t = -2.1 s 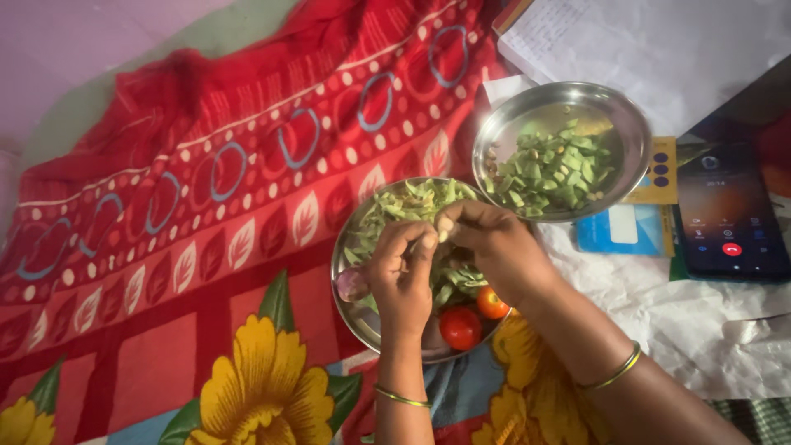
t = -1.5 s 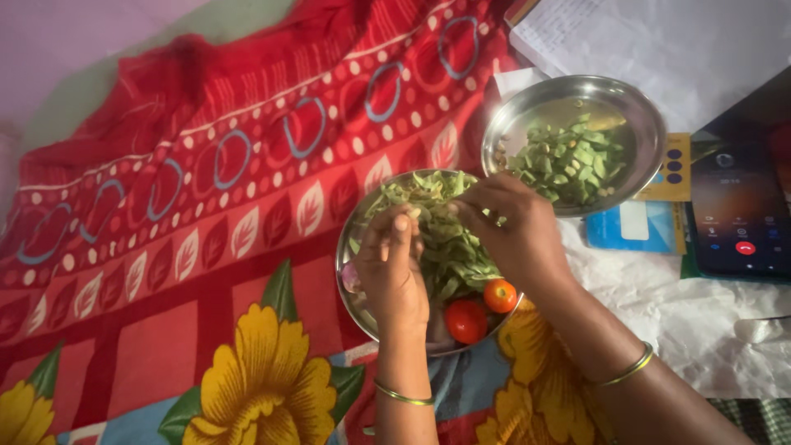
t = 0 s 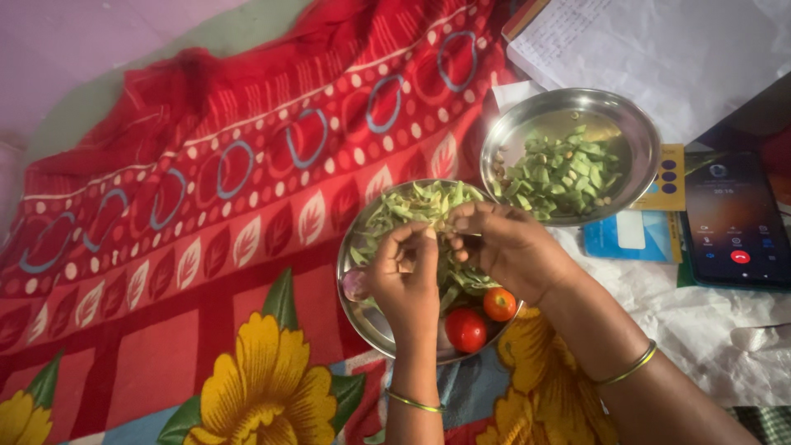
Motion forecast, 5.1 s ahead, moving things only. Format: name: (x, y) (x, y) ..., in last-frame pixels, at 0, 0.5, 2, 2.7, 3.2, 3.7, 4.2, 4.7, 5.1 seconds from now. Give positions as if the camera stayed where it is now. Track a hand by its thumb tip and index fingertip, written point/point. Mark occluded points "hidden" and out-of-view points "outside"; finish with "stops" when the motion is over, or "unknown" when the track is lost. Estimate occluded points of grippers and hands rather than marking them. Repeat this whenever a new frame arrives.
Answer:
pale green bean pod: (442, 232) (431, 230) (429, 223) (440, 220) (404, 221) (410, 226) (433, 224) (395, 226) hidden
left hand: (429, 234)/(427, 226) (403, 229)/(406, 224) (406, 231)/(406, 229) (442, 231)/(432, 210) (393, 224)/(403, 220) (410, 226)/(417, 229) (428, 225)/(433, 230) (393, 232)/(393, 219) (341, 242)/(328, 222)
right hand: (468, 221)/(456, 220) (471, 219)/(459, 226) (465, 219)/(453, 219) (447, 229)/(445, 224) (476, 202)/(478, 204) (460, 218)/(457, 212) (494, 192)/(483, 191) (552, 153)/(548, 134) (469, 209)/(466, 188)

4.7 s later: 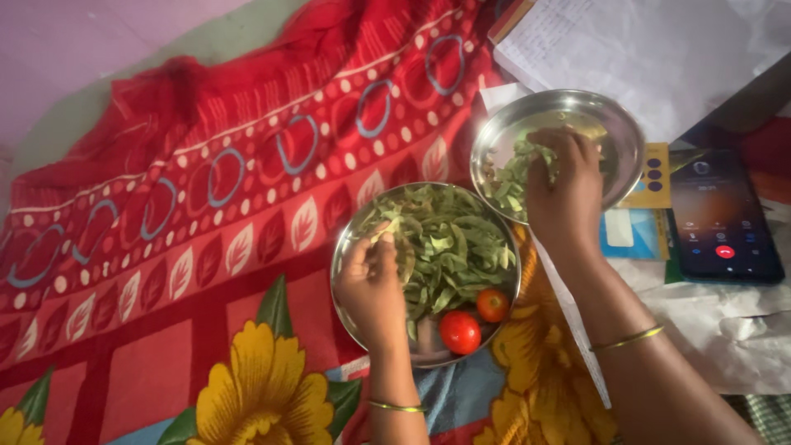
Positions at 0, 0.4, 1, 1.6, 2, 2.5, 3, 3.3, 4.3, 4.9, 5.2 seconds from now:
broad flat green bean pod: hidden hidden hidden hidden (436, 212) (438, 226) (450, 242) (459, 253) (436, 218) (441, 221) (454, 207)
left hand: (386, 236)/(386, 223) (335, 246)/(323, 227) (313, 249)/(306, 238) (329, 242)/(328, 230) (425, 240)/(421, 221) (427, 246)/(421, 240) (438, 254)/(439, 254) (445, 264)/(448, 264) (419, 234)/(408, 227) (420, 234)/(414, 226) (396, 236)/(391, 226)
right hand: (538, 160)/(534, 141) (460, 213)/(457, 193) (413, 313)/(391, 278) (404, 309)/(400, 280) (442, 237)/(436, 222) (444, 233)/(437, 227) (462, 231)/(453, 236) (465, 237)/(454, 250) (455, 218)/(445, 212) (462, 208)/(452, 208) (499, 184)/(490, 183)

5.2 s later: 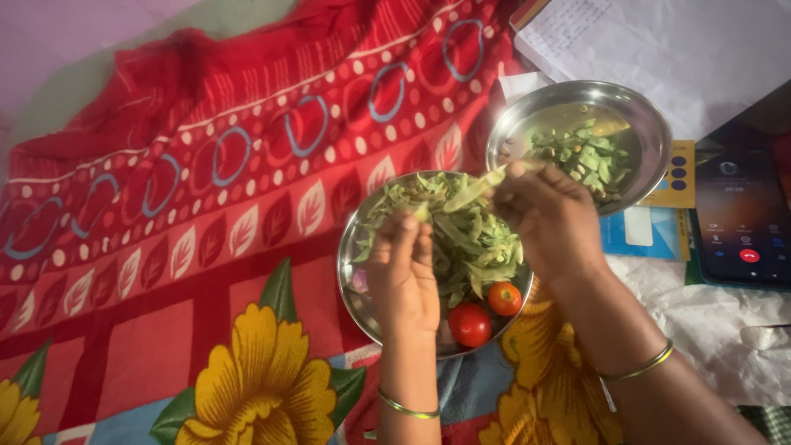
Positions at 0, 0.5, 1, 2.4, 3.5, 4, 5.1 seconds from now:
broad flat green bean pod: (470, 194) (472, 191) (463, 209) (417, 226) (453, 233) (444, 205) (498, 227)
left hand: (408, 223)/(403, 213) (417, 231)/(421, 212) (463, 230)/(455, 224) (427, 224)/(431, 224) (443, 233)/(441, 224) (403, 221)/(404, 229) (469, 239)/(479, 223)
right hand: (518, 170)/(509, 169) (518, 169)/(508, 165) (474, 197)/(463, 192) (473, 208)/(462, 208) (463, 218)/(467, 204) (489, 195)/(489, 194) (463, 221)/(446, 229)

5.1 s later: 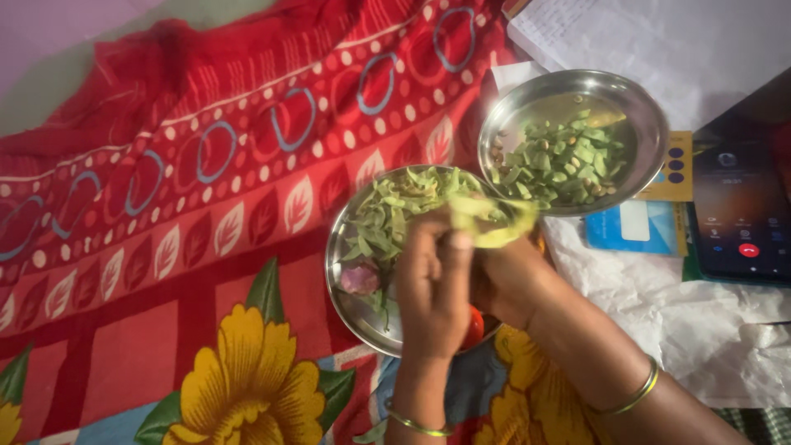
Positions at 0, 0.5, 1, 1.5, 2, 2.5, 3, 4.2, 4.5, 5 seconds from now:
broad flat green bean pod: (492, 225) (358, 215) hidden hidden hidden hidden hidden hidden hidden hidden
flat green bean pod: hidden hidden hidden hidden (422, 221) (394, 222) (434, 224) (434, 215) (433, 212) (432, 207)
left hand: (461, 238)/(473, 222) (346, 229)/(352, 227) (351, 221)/(370, 224) (299, 231)/(334, 233) (422, 234)/(418, 219) (385, 230)/(378, 221) (435, 236)/(423, 217) (423, 242)/(426, 202) (435, 234)/(427, 223) (422, 234)/(420, 243)
right hand: (457, 219)/(440, 227) (664, 122)/(653, 127) (428, 271)/(428, 255) (411, 311)/(404, 293) (448, 223)/(440, 215) (434, 241)/(437, 217) (448, 230)/(449, 215) (447, 236)/(448, 214) (448, 234)/(437, 207) (444, 246)/(431, 225)

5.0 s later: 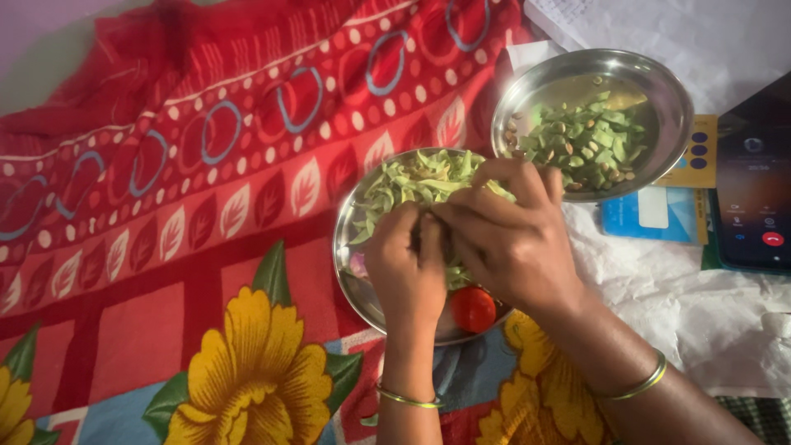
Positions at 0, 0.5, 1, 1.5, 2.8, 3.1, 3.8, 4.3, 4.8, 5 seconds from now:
flat green bean pod: (439, 190) (438, 185) (445, 207) (441, 203) hidden hidden hidden hidden hidden hidden
left hand: (430, 216)/(428, 226) (414, 207)/(422, 177) (447, 216)/(438, 195) (433, 213)/(436, 200) (434, 217)/(435, 207) (419, 223)/(428, 208) (429, 220)/(431, 208) (353, 243)/(345, 240) (357, 224)/(354, 215) (412, 227)/(414, 218)
right hand: (452, 227)/(439, 205) (510, 164)/(494, 173) (454, 209)/(454, 208) (462, 206)/(456, 196) (460, 214)/(448, 198) (454, 221)/(438, 210) (636, 103)/(627, 97) (401, 310)/(393, 302) (407, 312)/(398, 303) (438, 235)/(429, 228)

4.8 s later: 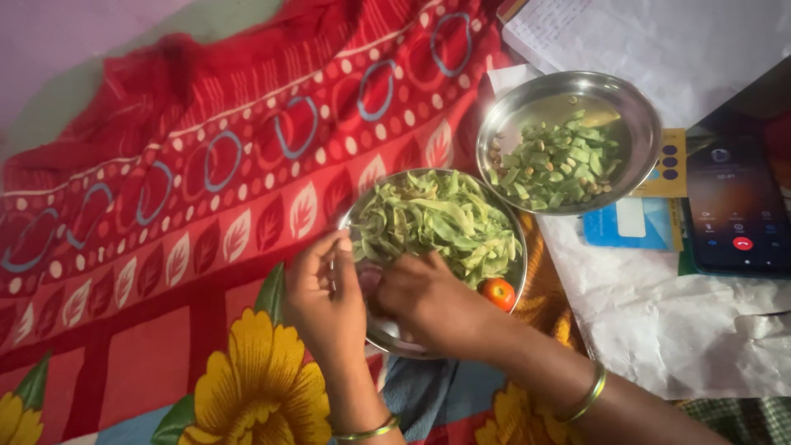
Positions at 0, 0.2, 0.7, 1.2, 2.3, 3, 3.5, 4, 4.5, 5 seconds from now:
small green bean pod: hidden hidden (416, 229) hidden (357, 241) (412, 222) (422, 218) (417, 221) (425, 218) (436, 235)
left hand: (344, 238)/(341, 229) (400, 240)/(402, 231) (410, 245)/(402, 230) (421, 233)/(424, 225) (342, 240)/(333, 230) (394, 229)/(386, 207) (415, 228)/(411, 218) (417, 231)/(404, 213) (423, 234)/(413, 219) (430, 232)/(434, 237)
right hand: (397, 324)/(387, 315) (424, 248)/(416, 240) (434, 240)/(431, 221) (444, 239)/(455, 228) (473, 201)/(472, 191) (439, 229)/(440, 216) (441, 222)/(440, 208) (443, 217)/(442, 196) (438, 228)/(439, 214) (452, 232)/(466, 224)

